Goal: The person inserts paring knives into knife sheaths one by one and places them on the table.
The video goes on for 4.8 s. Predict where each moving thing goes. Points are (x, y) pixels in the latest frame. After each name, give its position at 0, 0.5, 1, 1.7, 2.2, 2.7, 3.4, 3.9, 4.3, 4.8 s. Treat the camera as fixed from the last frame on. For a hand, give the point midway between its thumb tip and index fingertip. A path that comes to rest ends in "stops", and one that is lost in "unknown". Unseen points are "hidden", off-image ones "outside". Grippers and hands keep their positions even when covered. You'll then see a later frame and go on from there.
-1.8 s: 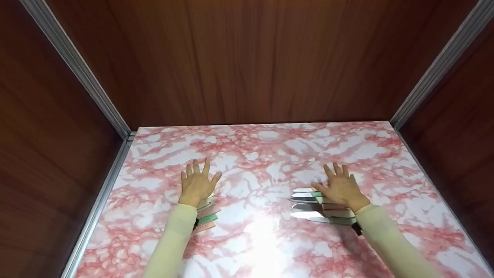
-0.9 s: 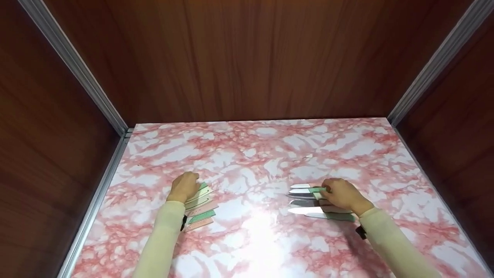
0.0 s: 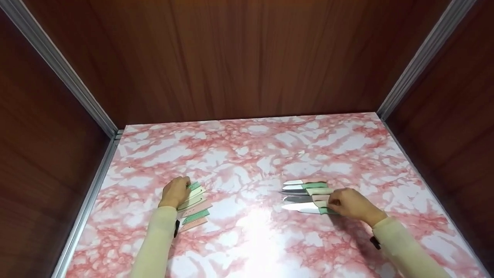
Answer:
green-handled paring knife: (322, 211) (322, 211) (322, 213) (323, 215) (315, 196) (304, 184) (290, 182) (286, 185) (285, 187) (283, 189)
green knife sheath: (191, 188) (189, 184) (197, 181) (214, 183) (228, 181) (240, 182) (253, 185) (252, 188) (252, 190) (252, 192)
left hand: (195, 185) (195, 182) (204, 177) (221, 180) (234, 180) (246, 182) (258, 185) (260, 188) stops
right hand: (332, 204) (330, 210) (330, 213) (329, 214) (317, 194) (304, 183) (294, 181) (289, 184) (287, 187) (287, 190)

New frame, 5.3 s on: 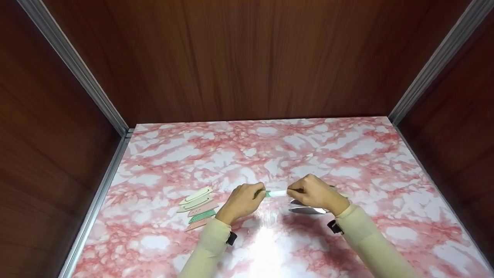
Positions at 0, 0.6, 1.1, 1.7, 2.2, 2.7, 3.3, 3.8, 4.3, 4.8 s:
green-handled paring knife: (289, 192) (286, 194) (286, 194) (283, 194) (280, 194) (278, 195) (280, 175) (295, 161) (293, 159) (282, 160)
green knife sheath: (259, 194) (258, 196) (260, 196) (262, 195) (263, 195) (264, 195) (266, 174) (283, 155) (284, 152) (278, 151)
left hand: (268, 193) (267, 193) (269, 193) (271, 194) (272, 194) (272, 193) (245, 191) (227, 197) (220, 199) (216, 199)
right hand: (296, 194) (295, 193) (295, 193) (293, 193) (289, 193) (284, 194) (285, 174) (299, 165) (298, 159) (288, 164)

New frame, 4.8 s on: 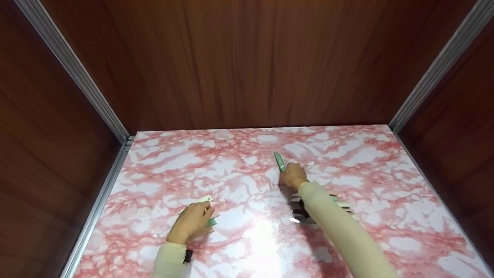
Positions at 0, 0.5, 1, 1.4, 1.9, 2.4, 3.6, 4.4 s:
green-handled paring knife: (283, 168) (274, 167) stops
cream-handled paring knife: (316, 219) (316, 219) (316, 219) (316, 219) (316, 219) (316, 219) (342, 230) (334, 226)
cream knife sheath: (197, 202) (197, 202) (197, 202) (197, 202) (197, 202) (194, 200) (211, 199) (224, 200)
left hand: (217, 209) (202, 205) (200, 200) (203, 199) (203, 200) (200, 197) (218, 197) (232, 199)
right hand: (289, 173) (277, 168) (277, 166) (289, 169) (308, 171) (323, 192) (336, 219) (328, 218)

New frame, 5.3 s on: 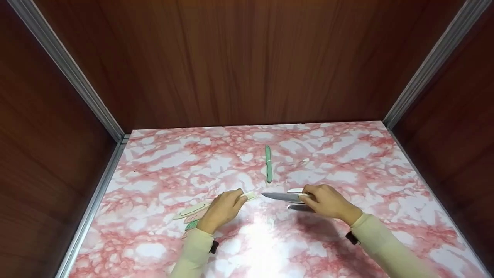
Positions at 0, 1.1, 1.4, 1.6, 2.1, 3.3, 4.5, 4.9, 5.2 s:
cream-handled paring knife: (302, 198) (298, 199) (296, 201) (296, 201) (296, 202) (293, 204) (289, 205) stops
cream knife sheath: (242, 198) (245, 201) (248, 204) (248, 204) (250, 205) (252, 207) (256, 207) stops
left hand: (247, 199) (250, 201) (252, 203) (254, 203) (254, 203) (257, 205) (262, 205) stops
right hand: (305, 196) (302, 197) (300, 199) (300, 199) (299, 200) (296, 203) (294, 204) stops

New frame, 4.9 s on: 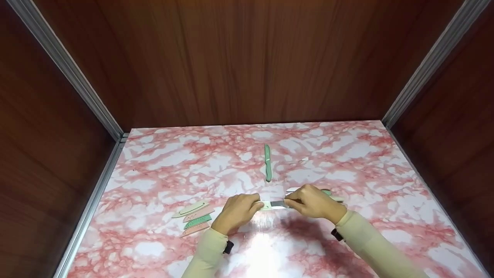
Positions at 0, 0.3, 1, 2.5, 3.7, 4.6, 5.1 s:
cream-handled paring knife: (287, 203) (286, 203) (286, 202) (284, 198) (279, 199) (289, 174) (298, 164)
cream knife sheath: (256, 205) (257, 206) (261, 204) (265, 200) (262, 200) (272, 168) (284, 154)
left hand: (263, 204) (264, 204) (268, 202) (272, 198) (268, 199) (222, 197) (206, 202)
right hand: (292, 203) (290, 203) (292, 201) (291, 196) (282, 197) (293, 175) (303, 166)

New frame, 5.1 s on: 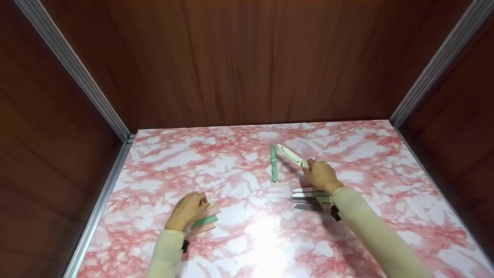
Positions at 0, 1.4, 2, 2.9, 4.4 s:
cream-handled paring knife: (304, 164) (293, 165) (286, 164) stops
left hand: (213, 202) (209, 202) (206, 202) (220, 196) (235, 196)
right hand: (309, 166) (298, 168) (290, 167) (301, 166) (342, 198)

